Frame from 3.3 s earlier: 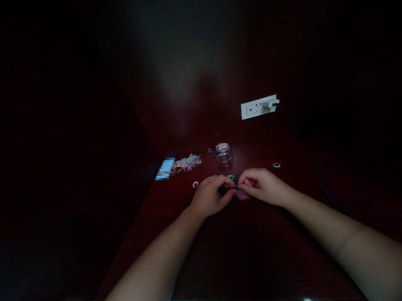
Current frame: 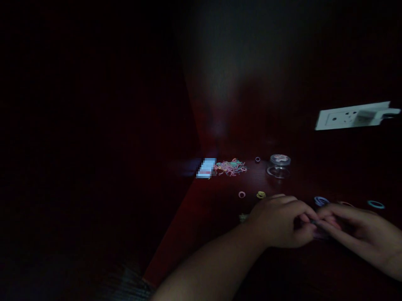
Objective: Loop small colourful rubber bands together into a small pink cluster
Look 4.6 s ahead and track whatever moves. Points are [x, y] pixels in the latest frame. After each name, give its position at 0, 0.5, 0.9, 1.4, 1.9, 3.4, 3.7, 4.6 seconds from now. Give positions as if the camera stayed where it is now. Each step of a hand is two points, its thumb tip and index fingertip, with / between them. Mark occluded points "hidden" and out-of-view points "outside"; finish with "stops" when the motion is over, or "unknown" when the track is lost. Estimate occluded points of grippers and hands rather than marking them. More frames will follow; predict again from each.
left hand: [316, 229]/[314, 220] [318, 229]/[312, 221] [310, 227]/[310, 224] [307, 226]/[304, 222] [303, 224]/[302, 222] [223, 183]/[222, 173] [225, 184]/[226, 174] [221, 180]/[217, 167]

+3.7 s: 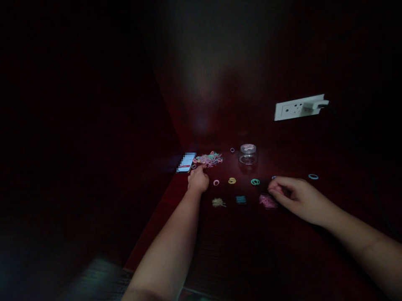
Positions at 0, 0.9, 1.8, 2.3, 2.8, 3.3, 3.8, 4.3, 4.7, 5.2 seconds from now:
small purple rubber band: hidden hidden hidden hidden [200, 167] [229, 172] [261, 192] [266, 193] stops
left hand: [204, 175]/[205, 166] [200, 172]/[197, 160] [202, 171]/[200, 167] [201, 172]/[202, 168] [202, 169]/[203, 167] [226, 172]/[227, 168] [255, 194]/[262, 191] [258, 196]/[265, 192] [259, 196]/[266, 189] [257, 195]/[263, 192]
right hand: [270, 191]/[276, 198] [269, 192]/[275, 199] [268, 192]/[274, 199] [268, 193]/[274, 199] [268, 192]/[274, 199] [284, 174]/[282, 177] [290, 167]/[287, 170] [269, 194]/[267, 194] [267, 196]/[268, 198] [267, 195]/[268, 199]

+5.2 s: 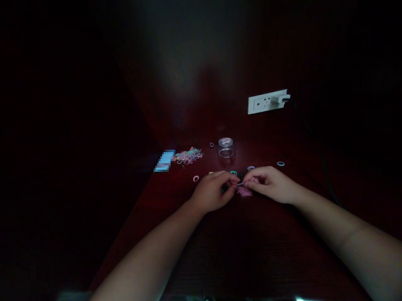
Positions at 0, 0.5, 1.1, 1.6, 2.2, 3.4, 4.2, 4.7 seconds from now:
small purple rubber band: [240, 184] [240, 184] [240, 185] [241, 187] [241, 187] [240, 187] [274, 176] [275, 178]
left hand: [234, 186]/[239, 182] [233, 185]/[238, 183] [234, 186]/[239, 183] [236, 189]/[236, 189] [237, 191]/[236, 191] [234, 190]/[235, 192] [231, 189]/[232, 192] [229, 188]/[230, 190]
right hand: [243, 185]/[244, 188] [243, 184]/[245, 187] [244, 186]/[244, 188] [243, 186]/[245, 190] [243, 188]/[245, 191] [244, 188]/[245, 191] [281, 178]/[281, 180] [280, 177]/[280, 180]

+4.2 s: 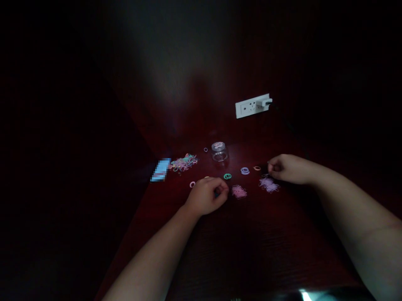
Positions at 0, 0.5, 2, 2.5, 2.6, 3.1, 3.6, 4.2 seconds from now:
left hand: [226, 191]/[227, 194] [225, 190]/[226, 192] [205, 173]/[209, 171] [229, 185]/[232, 185] stops
right hand: [273, 176]/[272, 178] [272, 175]/[272, 178] [252, 164]/[251, 167] [234, 186]/[237, 191] [235, 187]/[238, 191] [236, 189]/[240, 192] [241, 188]/[240, 191] [237, 189]/[239, 192]

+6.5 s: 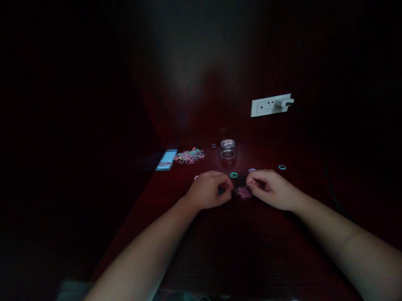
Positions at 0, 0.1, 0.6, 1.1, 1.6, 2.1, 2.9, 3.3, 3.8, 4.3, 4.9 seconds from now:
small yellow rubber band: [235, 191] [235, 191] [227, 189] [200, 191] [199, 196] hidden hidden hidden hidden hidden hidden
small pink rubber band: hidden hidden hidden hidden hidden hidden hidden hidden [194, 160] [200, 156] [218, 163]
left hand: [229, 191]/[231, 191] [229, 191]/[231, 191] [220, 186]/[223, 186] [195, 191]/[199, 190] [195, 196]/[197, 194] [189, 170]/[191, 174] [192, 169]/[192, 161] [191, 169]/[194, 160] [191, 163]/[195, 158] [197, 159]/[201, 154] [210, 168]/[218, 164]
right hand: [249, 188]/[254, 192] [248, 188]/[253, 193] [249, 188]/[253, 192] [249, 187]/[254, 191] [249, 187]/[254, 191] [249, 186]/[255, 190] [248, 184]/[255, 190] [250, 184]/[255, 189] [250, 184]/[255, 189] [248, 184]/[255, 189] [252, 173]/[254, 178]

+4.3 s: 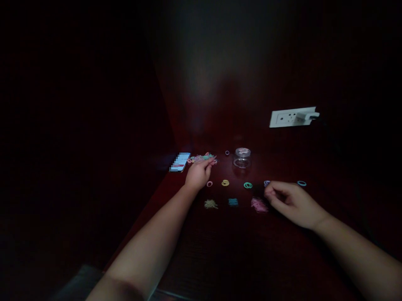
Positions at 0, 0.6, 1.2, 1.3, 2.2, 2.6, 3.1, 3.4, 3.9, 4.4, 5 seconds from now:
small pink rubber band: [214, 162] [233, 172] [243, 183] [245, 186] [256, 197] stops
left hand: [211, 165]/[215, 160] [225, 176]/[233, 173] [235, 189]/[243, 186] [241, 189]/[246, 188] [251, 198]/[252, 198] [251, 197]/[251, 197] [252, 200]/[252, 199] stops
right hand: [266, 198]/[272, 204] [270, 186]/[272, 192] [269, 187]/[272, 194] [267, 189]/[268, 194] [260, 199]/[259, 204] stops

